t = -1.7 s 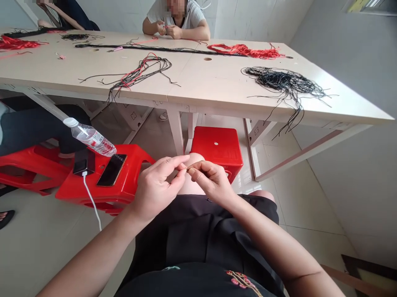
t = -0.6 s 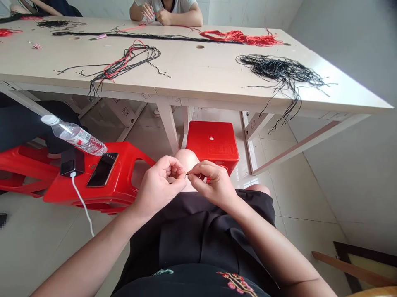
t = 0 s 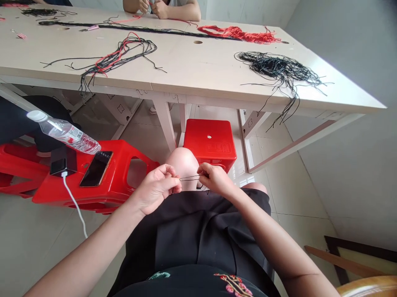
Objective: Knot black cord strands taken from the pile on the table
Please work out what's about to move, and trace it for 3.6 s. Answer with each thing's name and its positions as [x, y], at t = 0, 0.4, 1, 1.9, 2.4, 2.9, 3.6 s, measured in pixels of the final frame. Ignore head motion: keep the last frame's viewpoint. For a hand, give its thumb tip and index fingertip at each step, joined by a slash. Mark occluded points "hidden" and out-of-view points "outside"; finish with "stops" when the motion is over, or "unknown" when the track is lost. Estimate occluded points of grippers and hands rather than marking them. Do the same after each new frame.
black cord strand: [189, 177] [181, 175] [177, 179] [179, 176] [181, 174] [182, 178] [182, 179]
left hand: [181, 181]/[171, 175] [165, 178]/[156, 175] [175, 181]/[168, 179] [177, 179]/[172, 177] [176, 178]/[171, 176] [174, 181]/[170, 179] [180, 177]/[175, 175]
right hand: [203, 178]/[198, 176] [235, 172]/[232, 174] [181, 180]/[179, 183] unknown

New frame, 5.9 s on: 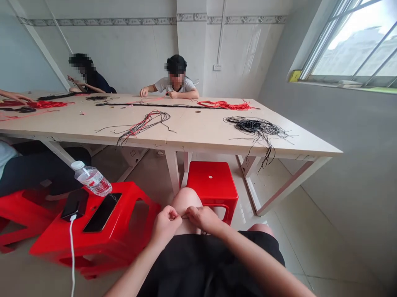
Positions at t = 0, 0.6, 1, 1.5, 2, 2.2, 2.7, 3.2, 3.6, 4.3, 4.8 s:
black cord strand: [184, 217] [194, 210] [186, 208] [186, 202] [186, 197] [187, 196] [187, 195] [186, 195] [183, 195] [181, 197] [180, 198]
left hand: [179, 218]/[175, 217] [183, 214]/[177, 213] [183, 210]/[178, 207] [183, 205]/[178, 199] [183, 201]/[178, 195] [183, 200]/[178, 194] [183, 199]/[178, 192] [184, 199]/[180, 192] [181, 201]/[178, 194] [176, 200]/[177, 198] [177, 203]/[177, 199]

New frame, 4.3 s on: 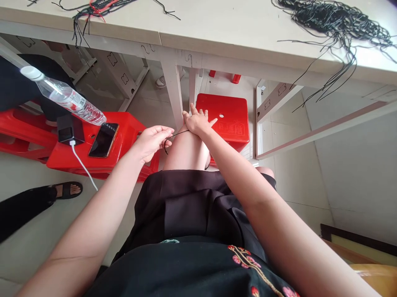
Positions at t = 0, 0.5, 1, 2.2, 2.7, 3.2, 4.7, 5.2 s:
black cord strand: [179, 133] [179, 133] [176, 139] [172, 140] [188, 135] [193, 131] outside outside
left hand: [173, 134]/[174, 132] [174, 138]/[174, 134] [165, 144]/[166, 144] [156, 155]/[157, 150] [188, 135]/[185, 126] [188, 131]/[190, 118] outside [200, 4]/outside

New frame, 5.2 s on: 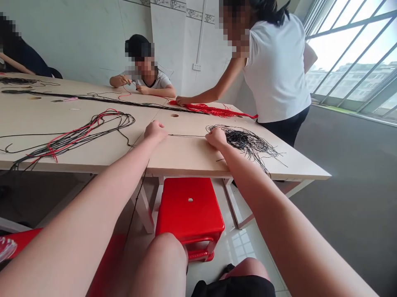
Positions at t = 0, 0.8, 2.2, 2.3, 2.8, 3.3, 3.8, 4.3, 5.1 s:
black cord strand: [186, 135] [186, 136] [180, 167] [182, 206] outside outside outside outside outside
left hand: [167, 138]/[164, 129] [165, 139]/[161, 128] [175, 173]/[179, 162] [176, 217]/[184, 211] outside outside outside outside outside
right hand: [211, 138]/[209, 139] [209, 138]/[207, 140] [192, 167]/[192, 172] [185, 205]/[187, 209] outside outside outside outside outside

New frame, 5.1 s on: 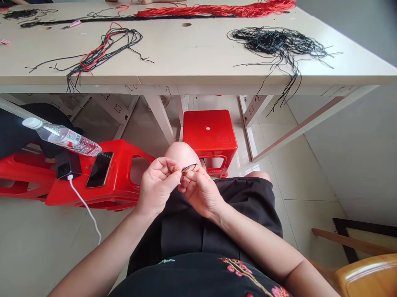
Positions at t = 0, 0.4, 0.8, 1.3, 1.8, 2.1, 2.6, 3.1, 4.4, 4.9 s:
black cord strand: [189, 167] [191, 164] [182, 169] [187, 171] [189, 169] [187, 168] [178, 184] [182, 181] [188, 176] [192, 180]
left hand: [183, 172]/[174, 166] [169, 169]/[160, 164] [169, 172]/[161, 167] [181, 175]/[171, 170] [187, 172]/[178, 170] [185, 172]/[176, 175] [172, 179]/[164, 179] [174, 183]/[164, 183] [190, 176]/[179, 172] [194, 177]/[184, 175]
right hand: [188, 173]/[191, 174] [246, 163]/[248, 165] [243, 162]/[244, 161] [185, 190]/[179, 181] [191, 175]/[195, 181] [191, 172]/[196, 182] [186, 211]/[182, 211] [194, 162]/[180, 161] [191, 175]/[191, 179] [191, 173]/[194, 179]

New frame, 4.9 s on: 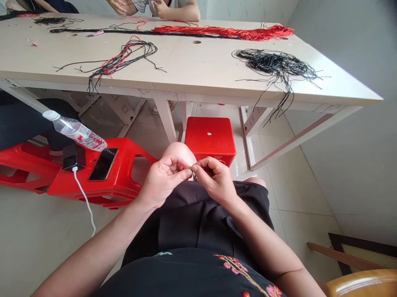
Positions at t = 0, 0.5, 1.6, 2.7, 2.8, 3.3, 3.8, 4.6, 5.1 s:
left hand: [196, 170]/[187, 168] [194, 175]/[186, 170] [197, 185]/[187, 175] [190, 170]/[178, 165] [191, 170]/[179, 164] [190, 169]/[179, 164] [192, 171]/[182, 167] [190, 165]/[182, 163] [187, 163]/[178, 161]
right hand: [193, 167]/[195, 173] [190, 170]/[193, 175] [194, 167]/[196, 166] [192, 173]/[199, 172] [192, 173]/[199, 172] [192, 172]/[201, 165] [194, 172]/[192, 172] [202, 171]/[204, 170] [216, 186]/[211, 178]

